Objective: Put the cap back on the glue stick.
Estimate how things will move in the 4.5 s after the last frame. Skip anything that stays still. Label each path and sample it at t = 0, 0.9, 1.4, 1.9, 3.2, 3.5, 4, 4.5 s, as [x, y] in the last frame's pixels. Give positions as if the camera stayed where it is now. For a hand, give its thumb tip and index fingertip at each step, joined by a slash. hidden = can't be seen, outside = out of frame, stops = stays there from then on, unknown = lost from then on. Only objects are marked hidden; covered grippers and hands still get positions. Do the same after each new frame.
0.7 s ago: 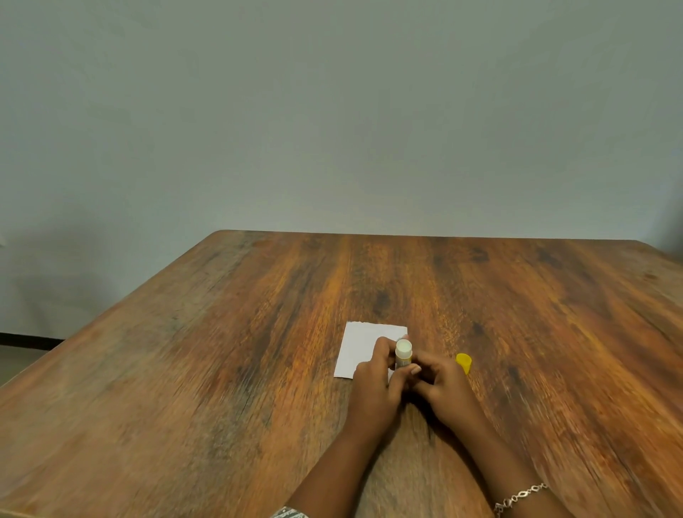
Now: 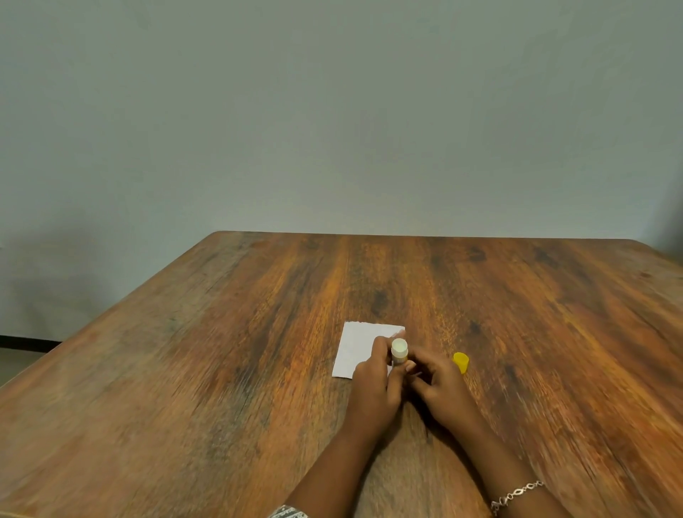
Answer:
yellow glue stick cap: [460, 362] [460, 362] [460, 362] [460, 362] [452, 351] [439, 347] [427, 357] [422, 365]
left hand: [403, 355]/[402, 337] [408, 358]/[409, 337] [404, 359]/[406, 334] [410, 360]/[406, 345] [409, 361]/[405, 348] [401, 360]/[399, 344] [402, 362]/[401, 344] [404, 373]/[408, 355]
right hand: [401, 371]/[385, 351] [404, 373]/[394, 364] [402, 372]/[386, 355] [403, 374]/[391, 362] [444, 355]/[438, 340] [430, 354]/[429, 336] [422, 364]/[415, 348] [420, 358]/[410, 351]

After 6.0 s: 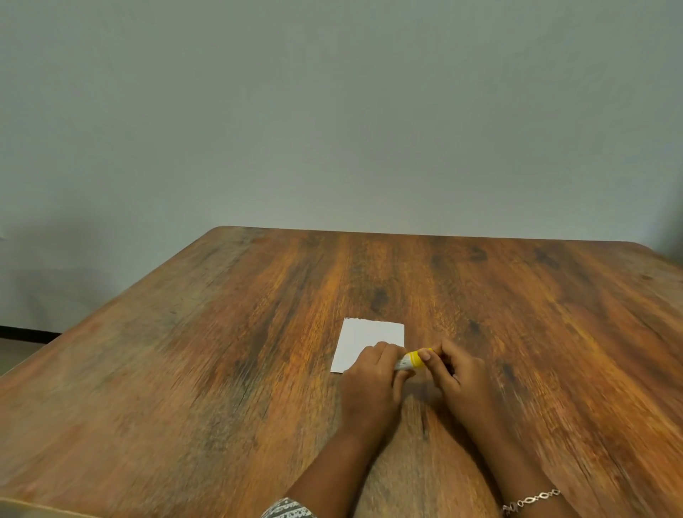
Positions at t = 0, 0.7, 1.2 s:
yellow glue stick cap: [419, 358] [418, 352] [412, 344]
right hand: [421, 351]/[419, 360] [411, 353]/[406, 349] [395, 357]/[398, 351]

